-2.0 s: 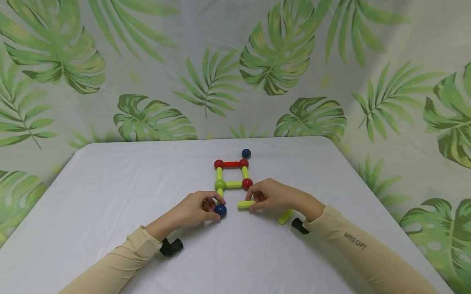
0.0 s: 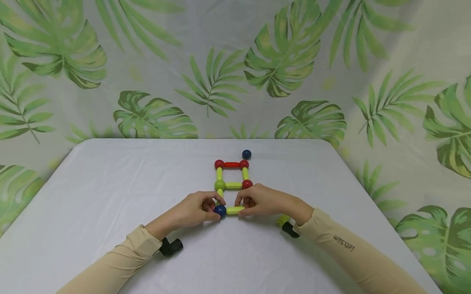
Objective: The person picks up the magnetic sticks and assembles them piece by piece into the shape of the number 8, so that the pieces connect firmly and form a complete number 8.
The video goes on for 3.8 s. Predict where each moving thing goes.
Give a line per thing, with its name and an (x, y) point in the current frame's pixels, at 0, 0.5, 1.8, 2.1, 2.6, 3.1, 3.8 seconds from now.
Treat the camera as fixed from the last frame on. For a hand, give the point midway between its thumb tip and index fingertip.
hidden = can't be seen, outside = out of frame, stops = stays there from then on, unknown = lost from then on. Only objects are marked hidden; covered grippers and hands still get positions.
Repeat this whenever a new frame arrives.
right hand: (241, 212) (242, 212) (257, 163) (255, 157) (251, 155) stops

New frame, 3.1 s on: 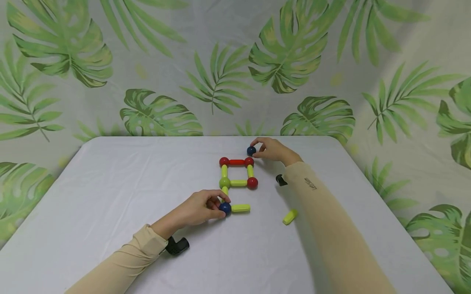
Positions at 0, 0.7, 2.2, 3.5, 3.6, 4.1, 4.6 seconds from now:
dark blue magnetic ball: (251, 151) (253, 153) (271, 170) (261, 204) (260, 204) (258, 206) (256, 207)
right hand: (255, 152) (256, 153) (273, 170) (264, 204) (264, 205) (260, 207) (260, 207)

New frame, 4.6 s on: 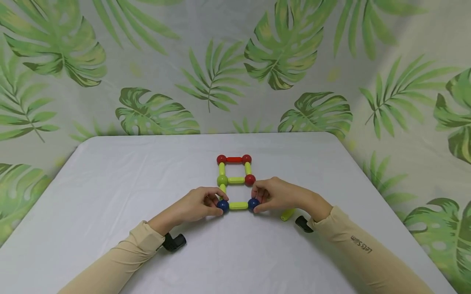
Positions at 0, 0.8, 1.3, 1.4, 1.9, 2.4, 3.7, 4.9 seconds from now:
yellow-green magnetic stick: (288, 214) (288, 214) (288, 214) (288, 214) (289, 214) (283, 207) (253, 190) (252, 193)
left hand: (228, 206) (227, 193) stops
right hand: (257, 205) (269, 204) (284, 214) (285, 215) (291, 215) (287, 209) (257, 190) (254, 193)

